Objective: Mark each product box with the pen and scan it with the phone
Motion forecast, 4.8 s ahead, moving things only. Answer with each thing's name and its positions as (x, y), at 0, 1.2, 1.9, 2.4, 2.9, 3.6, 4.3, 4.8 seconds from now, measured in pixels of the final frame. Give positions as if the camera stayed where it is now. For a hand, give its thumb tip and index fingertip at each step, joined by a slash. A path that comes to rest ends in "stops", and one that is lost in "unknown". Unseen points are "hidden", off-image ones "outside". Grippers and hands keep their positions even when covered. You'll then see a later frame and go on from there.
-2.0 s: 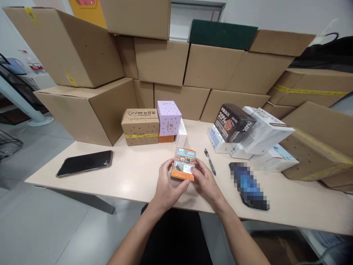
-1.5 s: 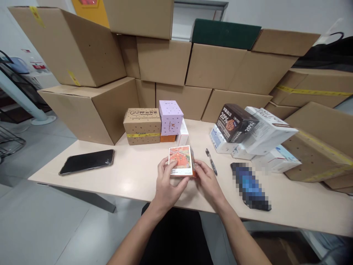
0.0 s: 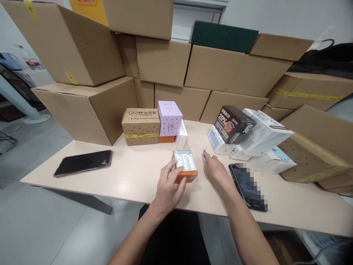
black pen: (205, 153) (204, 142) (203, 149) (206, 150) (204, 150) (199, 151) (212, 151) (199, 165)
right hand: (204, 160)/(203, 157) (202, 140)/(200, 140) (203, 144)/(206, 132) (208, 141)/(192, 145) (188, 148)/(188, 155) (185, 150)/(185, 157) (202, 147)/(199, 144) (203, 164)/(195, 156)

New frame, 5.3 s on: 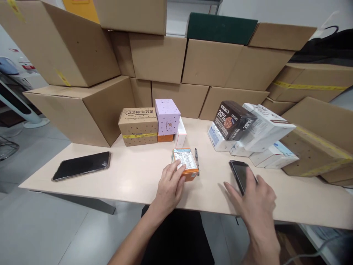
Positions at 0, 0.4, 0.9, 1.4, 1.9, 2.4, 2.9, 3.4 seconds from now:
small orange and white box: (185, 163) (187, 163) (186, 164) (179, 166) stops
rugged black scanner phone: (243, 179) (245, 182) (216, 175) (192, 171) (190, 171) (190, 170) (189, 170) (196, 170)
left hand: (182, 178)/(186, 166) (183, 178)/(186, 166) (183, 178)/(186, 165) (184, 178)/(181, 160) stops
right hand: (228, 180)/(246, 168) (238, 185)/(258, 180) (209, 184)/(232, 167) (190, 181)/(209, 164) (188, 181)/(208, 163) (188, 181)/(208, 162) (187, 181)/(207, 161) (194, 179)/(213, 161)

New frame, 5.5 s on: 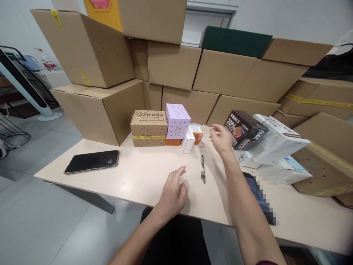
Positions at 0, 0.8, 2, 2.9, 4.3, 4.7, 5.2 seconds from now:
black pen: (203, 169) (203, 169) (203, 169) (203, 169) (221, 148) (211, 149) (210, 150)
dark brown product box: (246, 130) (249, 126) (185, 168) stops
left hand: (181, 185)/(185, 167) (178, 181)/(177, 165) (156, 170)/(159, 160) (165, 175)/(156, 158) (183, 174)/(186, 166) stops
right hand: (211, 128)/(212, 125) (250, 140)/(275, 125) (205, 180)/(200, 166) (208, 167)/(209, 157) (201, 147)/(200, 150) (192, 150)/(191, 156) (191, 150)/(189, 157)

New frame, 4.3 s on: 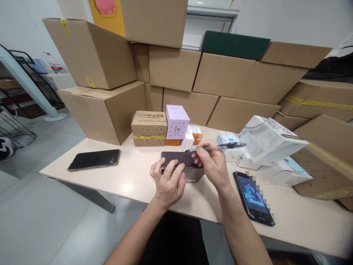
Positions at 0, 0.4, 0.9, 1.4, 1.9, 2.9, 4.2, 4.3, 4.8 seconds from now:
black pen: (216, 147) (207, 148) (206, 149) (223, 157) (207, 171) (206, 161) stops
rugged black scanner phone: (254, 198) (254, 198) (254, 198) (254, 198) (254, 198) (254, 198) (208, 167) (207, 168) (205, 169)
left hand: (181, 173)/(184, 165) (180, 173)/(183, 165) (180, 173)/(184, 165) (180, 175)/(184, 165) (171, 174)/(167, 160) (181, 175)/(176, 156) (195, 188)/(189, 163) (194, 186)/(189, 162) (193, 182)/(187, 157)
right hand: (198, 146)/(197, 150) (190, 149)/(189, 155) (188, 149)/(187, 156) (218, 152)/(214, 146) (212, 165)/(206, 156) (209, 183)/(223, 170) (200, 179)/(226, 162) (198, 180)/(224, 162) (198, 182)/(222, 164)

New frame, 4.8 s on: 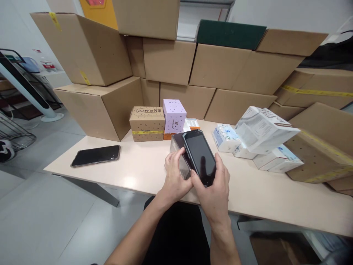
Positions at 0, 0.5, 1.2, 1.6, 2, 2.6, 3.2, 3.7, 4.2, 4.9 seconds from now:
rugged black scanner phone: (200, 158) (200, 158) (201, 158) (201, 158) (201, 159) (237, 165) (238, 175) stops
dark brown product box: (180, 154) (180, 154) (180, 154) (180, 154) (180, 155) (187, 156) (190, 156) (188, 156) (226, 127) (196, 113)
left hand: (191, 171)/(184, 149) (190, 170)/(185, 149) (191, 170)/(184, 149) (191, 171)/(183, 149) (190, 171)/(183, 149) (193, 170)/(184, 151) (193, 173)/(184, 153) (186, 173)/(182, 154) (179, 172)/(176, 155) (183, 172)/(182, 157)
right hand: (195, 171)/(217, 153) (194, 171)/(216, 152) (194, 171)/(218, 152) (194, 171)/(218, 151) (195, 171)/(218, 152) (227, 173)/(256, 162) (230, 179)/(251, 173) (184, 176)/(197, 162) (218, 145)/(235, 140) (199, 118)/(206, 116)

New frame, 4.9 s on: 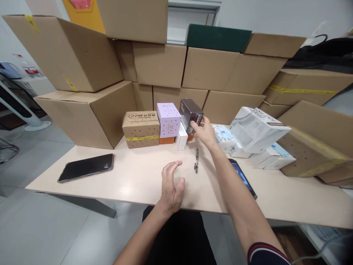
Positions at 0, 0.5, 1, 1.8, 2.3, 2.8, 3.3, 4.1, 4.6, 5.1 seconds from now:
white and blue floral tissue pack: (224, 138) (221, 138) (229, 144) (180, 170) (178, 166) stops
left hand: (182, 179)/(179, 163) (182, 177)/(179, 162) (176, 174)/(173, 161) (155, 165)/(157, 157) (156, 166)/(157, 164) (161, 166)/(157, 160) (167, 166)/(159, 159) (168, 173)/(155, 156) (164, 176)/(157, 159) (159, 175)/(154, 160)
right hand: (194, 121)/(201, 118) (215, 139)/(223, 138) (230, 154)/(238, 140) (200, 169)/(195, 165) (196, 177)/(194, 168) (200, 174)/(194, 169) (199, 175)/(194, 171) (198, 176)/(195, 170) (198, 176)/(195, 169) (203, 172)/(197, 171)

